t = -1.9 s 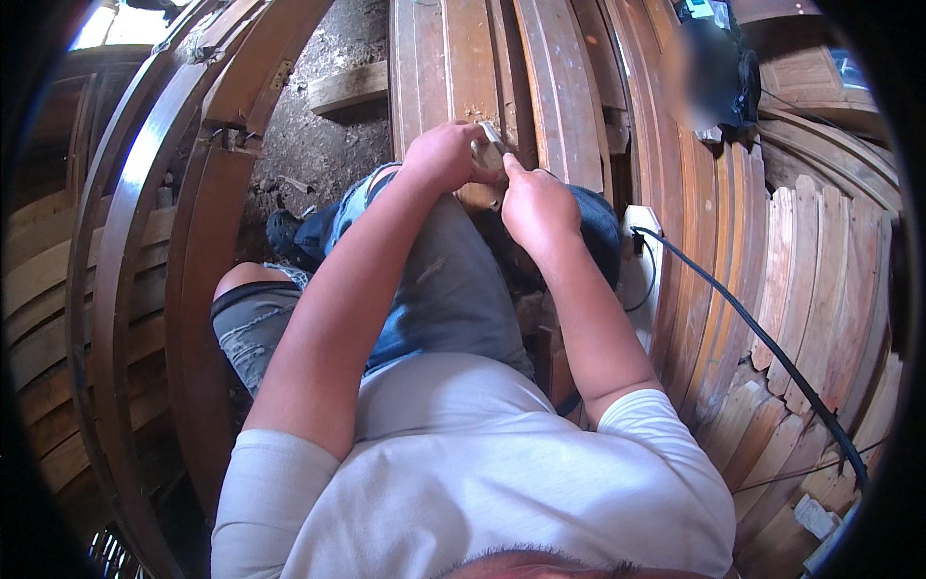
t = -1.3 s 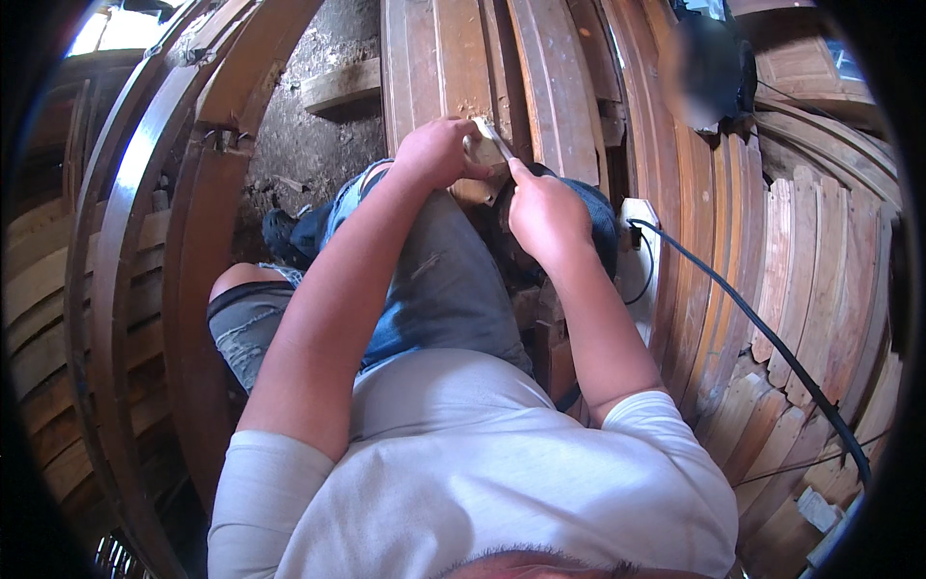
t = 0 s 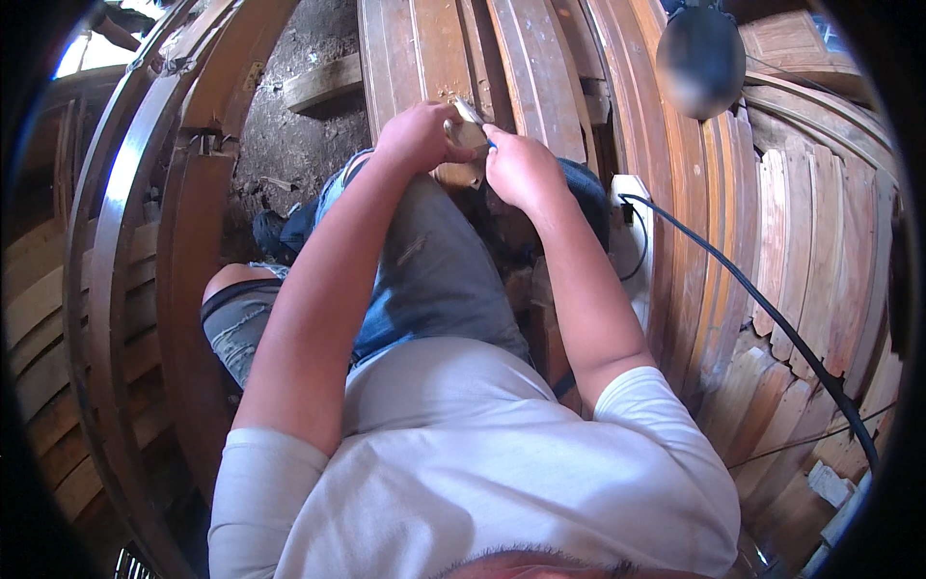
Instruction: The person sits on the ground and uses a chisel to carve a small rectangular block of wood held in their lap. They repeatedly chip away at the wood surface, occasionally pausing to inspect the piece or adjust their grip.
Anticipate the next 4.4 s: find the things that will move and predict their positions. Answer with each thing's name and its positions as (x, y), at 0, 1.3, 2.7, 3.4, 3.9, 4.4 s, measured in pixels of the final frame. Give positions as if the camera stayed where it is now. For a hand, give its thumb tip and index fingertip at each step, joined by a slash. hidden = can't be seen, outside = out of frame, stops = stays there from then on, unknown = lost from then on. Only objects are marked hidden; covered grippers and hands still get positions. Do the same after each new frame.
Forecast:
blue-handled chisel: (485, 129) (487, 131) (488, 136) (497, 144) (496, 151) (498, 155)
right hand: (499, 152)/(491, 128) (500, 157)/(496, 135) (508, 169)/(498, 142) (510, 167)/(503, 145) (509, 176)/(503, 150) (509, 175)/(504, 151)

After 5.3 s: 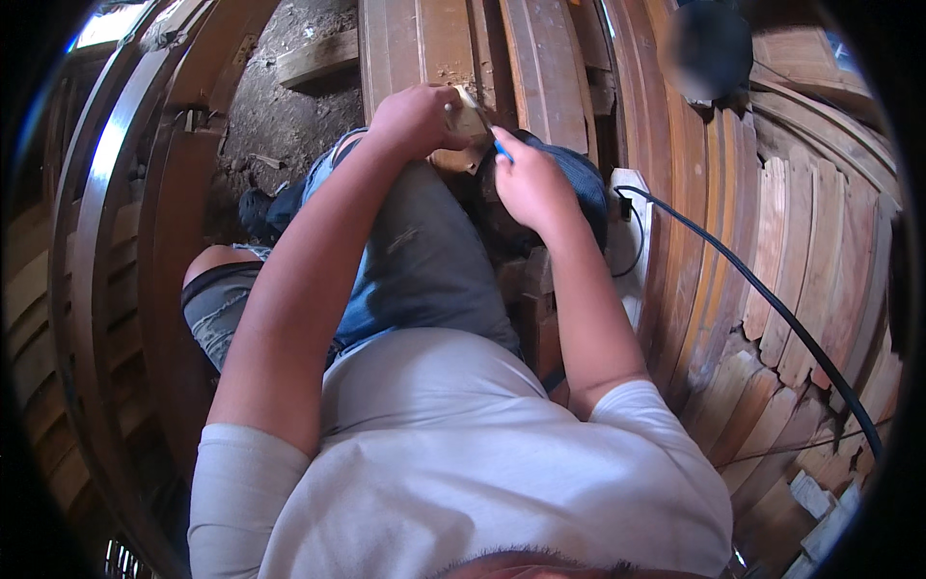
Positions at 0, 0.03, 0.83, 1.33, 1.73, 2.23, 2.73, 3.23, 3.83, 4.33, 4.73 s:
blue-handled chisel: (493, 135) (497, 141) (487, 121) (504, 144) (497, 135) (493, 129) (493, 128) (488, 125) (512, 145) (510, 143) (497, 138)
right hand: (502, 158)/(499, 134) (504, 161)/(501, 136) (499, 145)/(496, 123) (518, 172)/(514, 148) (511, 166)/(505, 141) (507, 161)/(503, 138) (511, 165)/(504, 137) (507, 162)/(501, 133) (527, 169)/(519, 143) (523, 161)/(515, 138) (511, 163)/(505, 139)

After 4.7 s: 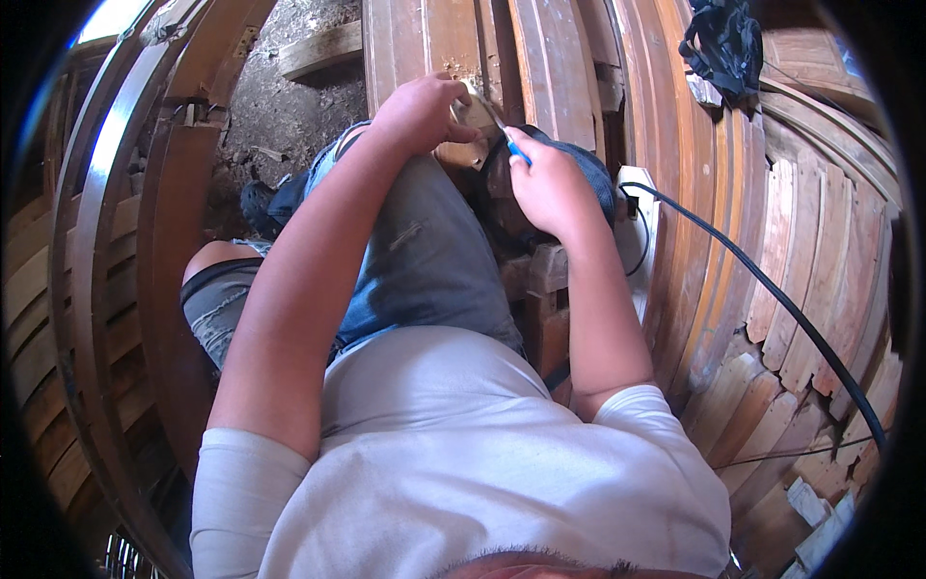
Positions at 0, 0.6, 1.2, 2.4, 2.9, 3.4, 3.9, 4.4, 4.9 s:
small pale wooden block: (473, 109) (480, 109) (481, 110) (478, 113) (493, 110) (493, 109) (497, 115) (486, 110) (472, 117)
blue-handled chisel: (506, 133) (527, 149) (517, 139) (510, 137) (528, 136) (541, 145) (545, 136) (538, 149) (527, 175)
left hand: (475, 137)/(462, 101) (483, 143)/(468, 108) (483, 145)/(471, 109) (478, 140)/(467, 105) (491, 143)/(474, 113) (492, 144)/(477, 110) (495, 147)/(480, 106) (485, 144)/(471, 109) (474, 144)/(464, 112)
right hand: (520, 159)/(514, 135) (539, 173)/(530, 143) (530, 163)/(522, 134) (525, 164)/(519, 136) (537, 156)/(527, 130) (554, 172)/(546, 143) (566, 171)/(558, 146) (553, 177)/(546, 146) (538, 200)/(533, 169)

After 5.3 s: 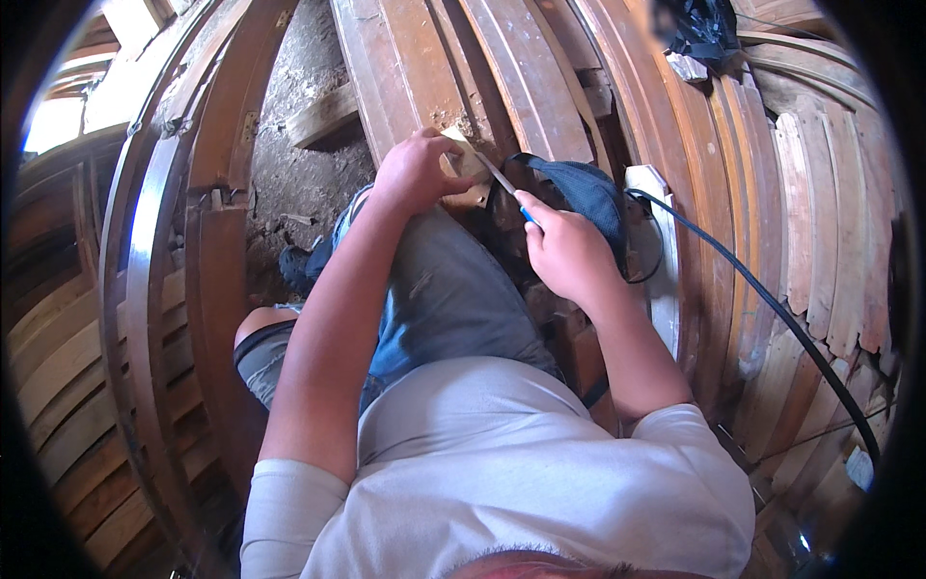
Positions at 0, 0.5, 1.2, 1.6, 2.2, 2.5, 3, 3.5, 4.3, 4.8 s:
blue-handled chisel: (517, 197) (517, 198) (508, 186) (500, 174) (502, 178) (511, 185) (510, 183) (496, 170) stops
right hand: (532, 226)/(524, 196) (531, 226)/(523, 196) (526, 218)/(518, 190) (517, 207)/(511, 178) (521, 213)/(515, 182) (527, 214)/(518, 183) (527, 211)/(518, 182) (512, 195)/(504, 169) stops

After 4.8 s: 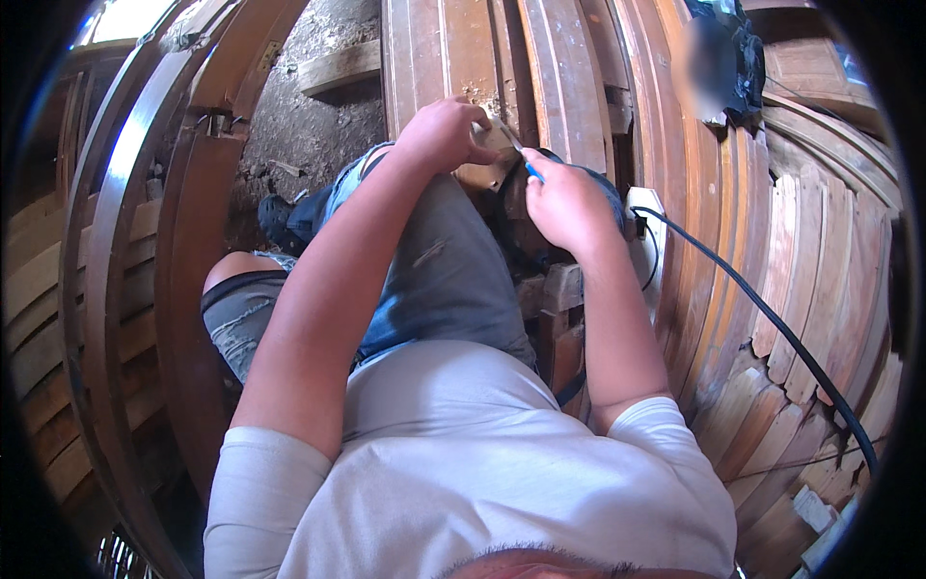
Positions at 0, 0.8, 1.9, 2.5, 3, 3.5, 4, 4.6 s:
small pale wooden block: (492, 135) (486, 133) (484, 134) (495, 136) (499, 128) (485, 119) (433, 94) (154, 269)
blue-handled chisel: (524, 156) (531, 160) (513, 143) (537, 192) (537, 176) (551, 234) (562, 264) (561, 120)
left hand: (494, 162)/(480, 127) (490, 160)/(476, 125) (485, 167)/(474, 130) (498, 170)/(486, 133) (503, 158)/(484, 120) (492, 149)/(468, 100) (463, 123)/(406, 78) (162, 272)/(142, 266)
right hand: (538, 182)/(531, 157) (537, 181)/(529, 159) (514, 164)/(508, 140) (539, 203)/(536, 187) (546, 187)/(535, 174) (561, 228)/(552, 228) (559, 258)/(552, 251) (544, 137)/(555, 115)

